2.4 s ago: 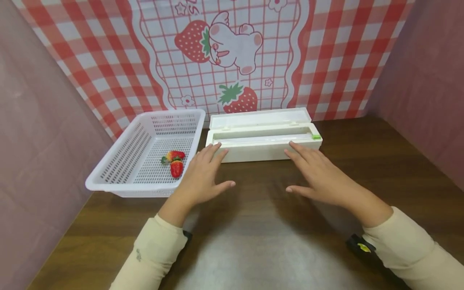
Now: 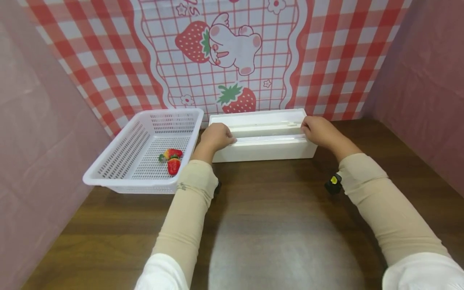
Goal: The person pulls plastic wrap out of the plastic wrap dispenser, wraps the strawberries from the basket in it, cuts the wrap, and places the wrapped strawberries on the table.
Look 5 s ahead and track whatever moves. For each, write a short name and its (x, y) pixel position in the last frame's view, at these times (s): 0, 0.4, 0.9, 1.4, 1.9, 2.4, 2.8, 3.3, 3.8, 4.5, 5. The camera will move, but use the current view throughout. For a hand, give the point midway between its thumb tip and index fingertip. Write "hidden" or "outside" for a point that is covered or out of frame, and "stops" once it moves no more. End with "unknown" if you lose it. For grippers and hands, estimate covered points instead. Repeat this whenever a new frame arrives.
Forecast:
clear plastic wrap sheet: (267, 139) (267, 137) (266, 135) (265, 134) (265, 134) (263, 133) (262, 133) (261, 130) (260, 127) (261, 124) (262, 120)
left hand: (237, 140) (236, 137) (231, 135) (230, 138) (230, 134) (223, 135) (221, 131) (218, 127) (218, 120) (216, 115) (215, 109)
right hand: (306, 129) (305, 127) (305, 126) (304, 127) (306, 128) (307, 128) (309, 127) (310, 120) (312, 116) (314, 111) (317, 104)

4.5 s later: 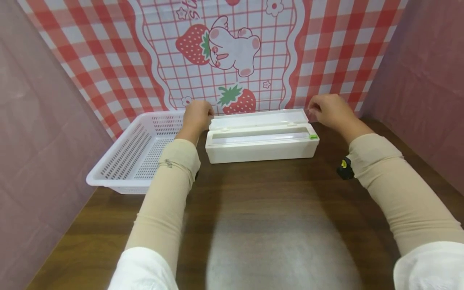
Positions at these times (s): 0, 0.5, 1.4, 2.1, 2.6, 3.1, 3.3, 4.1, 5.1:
clear plastic wrap sheet: (261, 124) (262, 120) (263, 115) (262, 111) (262, 107) (262, 104) (262, 103) (263, 98) (263, 91)
left hand: (217, 116) (216, 110) (214, 99) (212, 90) (210, 84) (210, 76) (209, 74) (206, 63) (203, 47)
right hand: (313, 111) (316, 104) (319, 93) (321, 83) (324, 74) (326, 66) (329, 63) (334, 52) (342, 36)

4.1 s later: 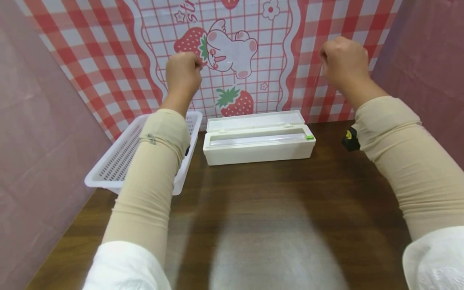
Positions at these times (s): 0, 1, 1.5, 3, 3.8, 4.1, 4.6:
clear plastic wrap sheet: (260, 99) (260, 93) (260, 89) (262, 108) (268, 185) (266, 193) (264, 196)
left hand: (204, 65) (201, 50) (199, 43) (190, 92) (210, 206) (216, 221) (217, 235)
right hand: (329, 55) (336, 39) (339, 32) (353, 82) (346, 197) (339, 214) (333, 233)

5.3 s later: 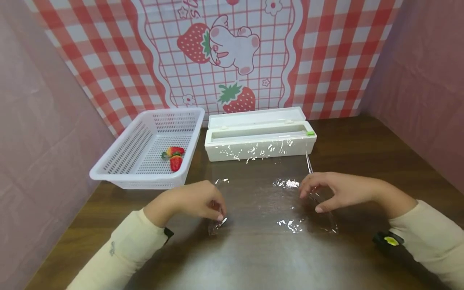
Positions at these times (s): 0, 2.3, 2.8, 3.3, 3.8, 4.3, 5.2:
red and yellow strawberry: (175, 151) (175, 151) (176, 150) (177, 148) (177, 147) (174, 135) (230, 143)
right hand: (313, 203) (289, 190) (289, 191) (290, 192) (291, 194) (291, 196) (295, 196)

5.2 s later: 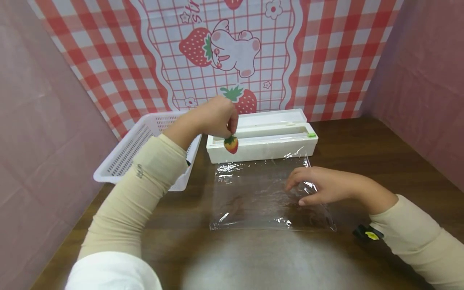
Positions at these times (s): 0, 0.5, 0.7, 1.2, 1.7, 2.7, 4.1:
clear plastic wrap sheet: (265, 193) (265, 193) (265, 193) (265, 193) (265, 193) (266, 189) (266, 176)
red and yellow strawberry: (231, 144) (266, 176) (269, 190) stops
left hand: (234, 135) (260, 168) (262, 181) (258, 188) (249, 190) (222, 229) (226, 182)
right hand: (296, 197) (300, 195) (300, 195) (298, 198) (299, 201) (328, 224) (318, 181)

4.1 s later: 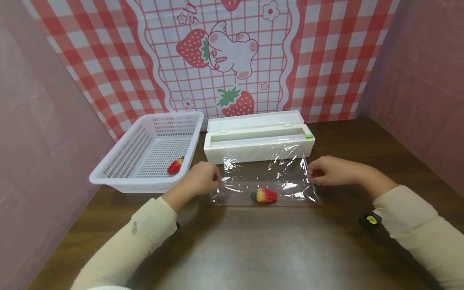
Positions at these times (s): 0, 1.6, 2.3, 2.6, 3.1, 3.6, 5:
clear plastic wrap sheet: (263, 177) (264, 178) (262, 175) (262, 175) (262, 173) (261, 171) (261, 160)
red and yellow strawberry: (265, 195) (265, 195) (264, 196) (265, 196) (264, 188) (263, 184) (261, 164)
left hand: (223, 183) (223, 186) (261, 200) (261, 196) (260, 184) (256, 175) (261, 161)

